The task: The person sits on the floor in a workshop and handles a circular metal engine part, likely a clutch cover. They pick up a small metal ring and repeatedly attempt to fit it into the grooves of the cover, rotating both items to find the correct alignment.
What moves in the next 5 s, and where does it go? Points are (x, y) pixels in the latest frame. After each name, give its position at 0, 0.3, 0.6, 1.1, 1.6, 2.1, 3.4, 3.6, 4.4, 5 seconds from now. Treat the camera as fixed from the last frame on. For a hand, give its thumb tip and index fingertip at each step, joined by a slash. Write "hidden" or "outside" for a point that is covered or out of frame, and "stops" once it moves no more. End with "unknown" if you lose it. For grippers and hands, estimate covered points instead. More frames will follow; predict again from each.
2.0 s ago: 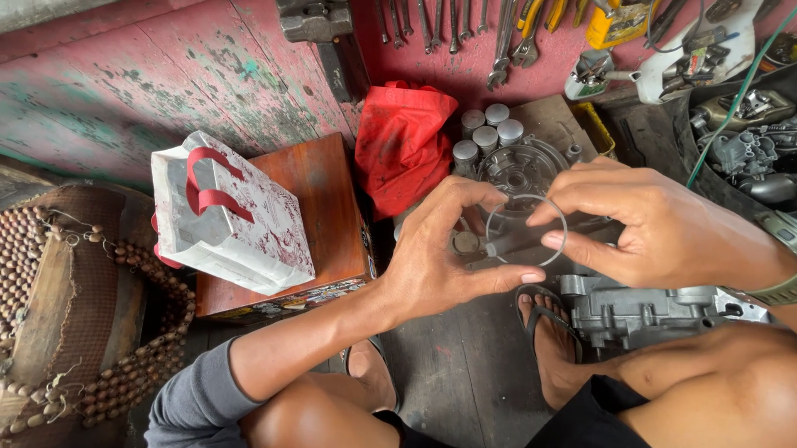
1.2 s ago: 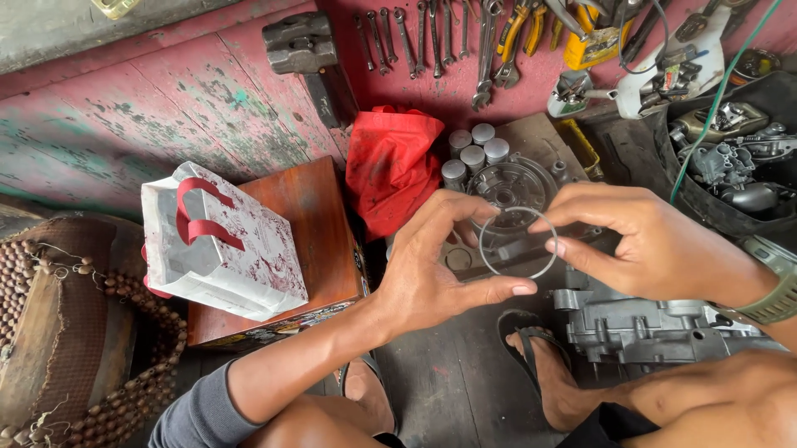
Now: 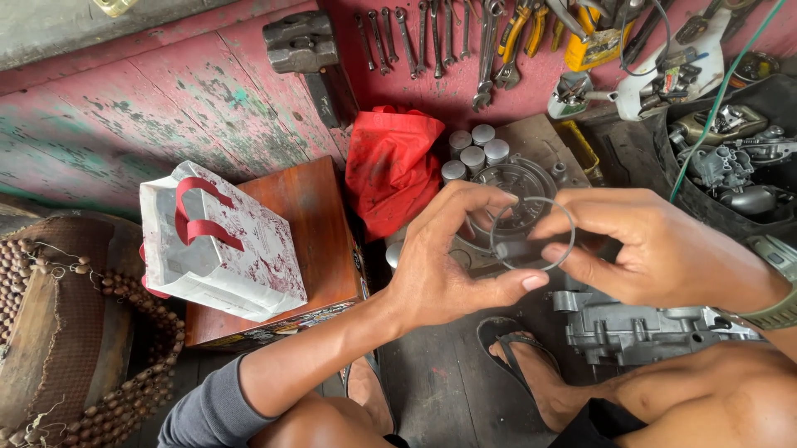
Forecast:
thin metal ring: (532, 235) (537, 217) (539, 207) (537, 207) (524, 208) (517, 197) (531, 223) (530, 218) (499, 215) (498, 230)
left hand: (538, 281)/(508, 205) (540, 262)/(518, 179) (542, 251)/(520, 171) (545, 247)/(514, 180) (537, 255)/(491, 162) (533, 238)/(486, 157) (540, 279)/(497, 163) (542, 260)/(497, 153) (527, 249)/(507, 161) (510, 249)/(527, 208)
right hand: (548, 252)/(537, 248) (547, 241)/(541, 226) (563, 223)/(550, 182) (558, 230)/(536, 162) (538, 226)/(519, 168) (546, 216)/(533, 150) (550, 208)/(522, 176) (544, 204)/(517, 172) (535, 249)/(525, 226) (537, 256)/(522, 241)

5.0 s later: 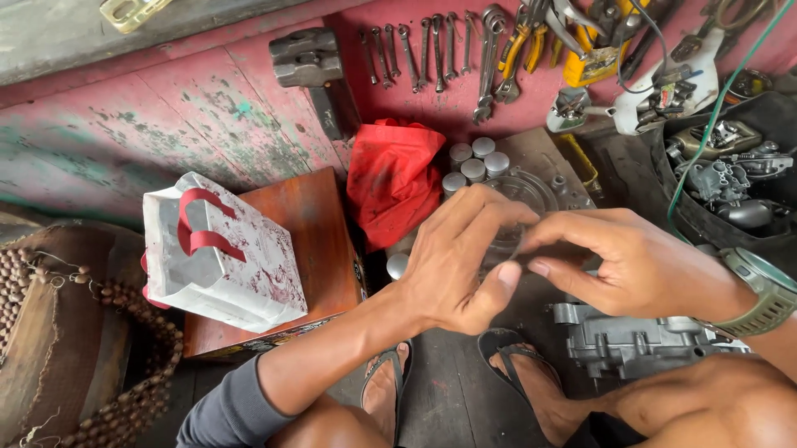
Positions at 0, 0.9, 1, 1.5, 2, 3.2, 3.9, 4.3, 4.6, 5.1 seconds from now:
thin metal ring: (501, 244) (488, 219) (493, 215) (503, 229) (502, 231) (506, 225) (506, 227) (503, 230) (500, 228) (521, 216)
left hand: (513, 265)/(529, 223) (460, 198)/(504, 177) (476, 210)/(507, 176) (529, 267)/(493, 179) (534, 264)/(484, 186) (540, 264)/(477, 173) (542, 266)/(477, 170) (535, 263)/(472, 171) (538, 262)/(464, 169) (533, 263)/(477, 168)
right hand: (538, 269)/(523, 254) (550, 248)/(533, 228) (549, 245)/(532, 224) (551, 231)/(546, 213) (525, 250)/(526, 225) (528, 251)/(521, 224) (540, 224)/(541, 198) (533, 235)/(537, 184) (536, 220)/(524, 192) (549, 213)/(537, 175)

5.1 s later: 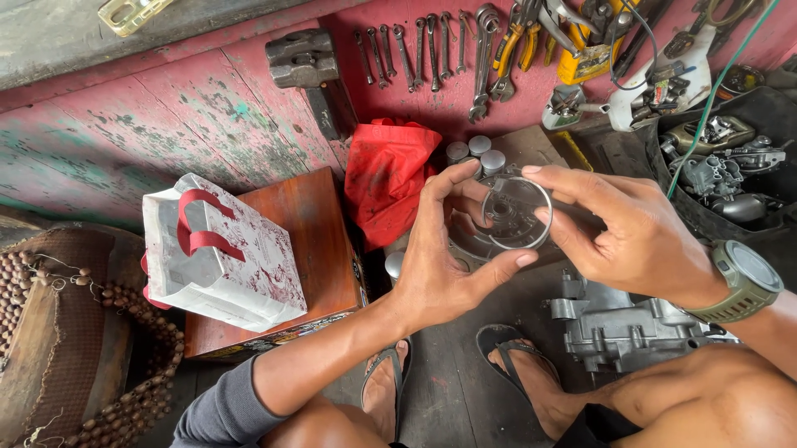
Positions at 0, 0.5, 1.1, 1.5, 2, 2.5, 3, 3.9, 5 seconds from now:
thin metal ring: (517, 213) (513, 216) (506, 208) (509, 211) (507, 209) (510, 210) (517, 223) (515, 223) (516, 231)
left hand: (529, 259)/(473, 166) (527, 260)/(489, 188) (521, 250)/(481, 185) (523, 255)/(483, 187) (522, 250)/(483, 189) (521, 257)/(479, 184) (519, 276)/(495, 189) (523, 276)/(485, 196) (529, 282)/(487, 201)
right hand: (545, 210)/(533, 172) (538, 217)/(532, 165) (522, 231)/(523, 202) (521, 237)/(520, 207) (523, 228)/(524, 201) (522, 235)/(518, 206) (529, 247)/(522, 222) (528, 229)/(530, 201) (525, 239)/(534, 207)

